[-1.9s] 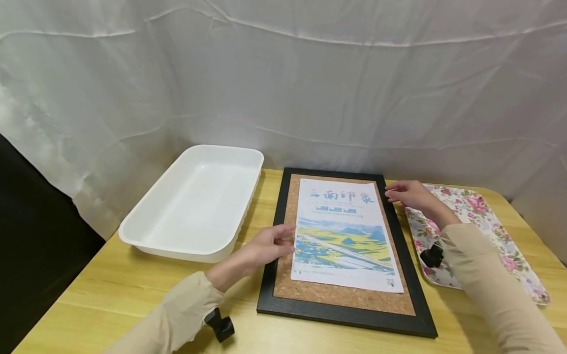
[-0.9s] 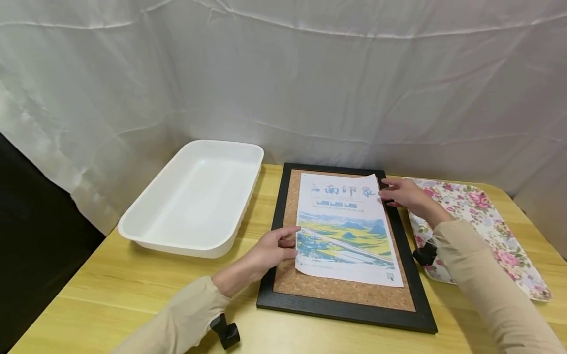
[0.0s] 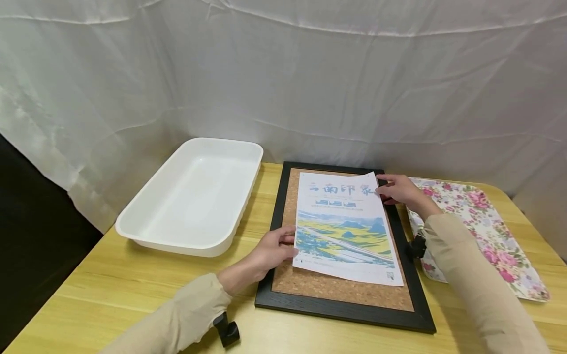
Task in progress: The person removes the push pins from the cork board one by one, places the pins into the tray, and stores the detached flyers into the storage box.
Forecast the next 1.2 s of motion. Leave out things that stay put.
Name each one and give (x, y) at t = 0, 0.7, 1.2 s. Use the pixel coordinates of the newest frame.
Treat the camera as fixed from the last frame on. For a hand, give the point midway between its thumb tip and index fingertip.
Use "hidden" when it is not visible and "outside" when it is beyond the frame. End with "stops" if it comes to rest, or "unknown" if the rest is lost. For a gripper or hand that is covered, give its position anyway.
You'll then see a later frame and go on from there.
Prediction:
landscape flyer with blue characters: (343, 225) (346, 215) (338, 206)
left hand: (299, 240) (298, 240) (288, 227)
right hand: (377, 183) (379, 175) (379, 167)

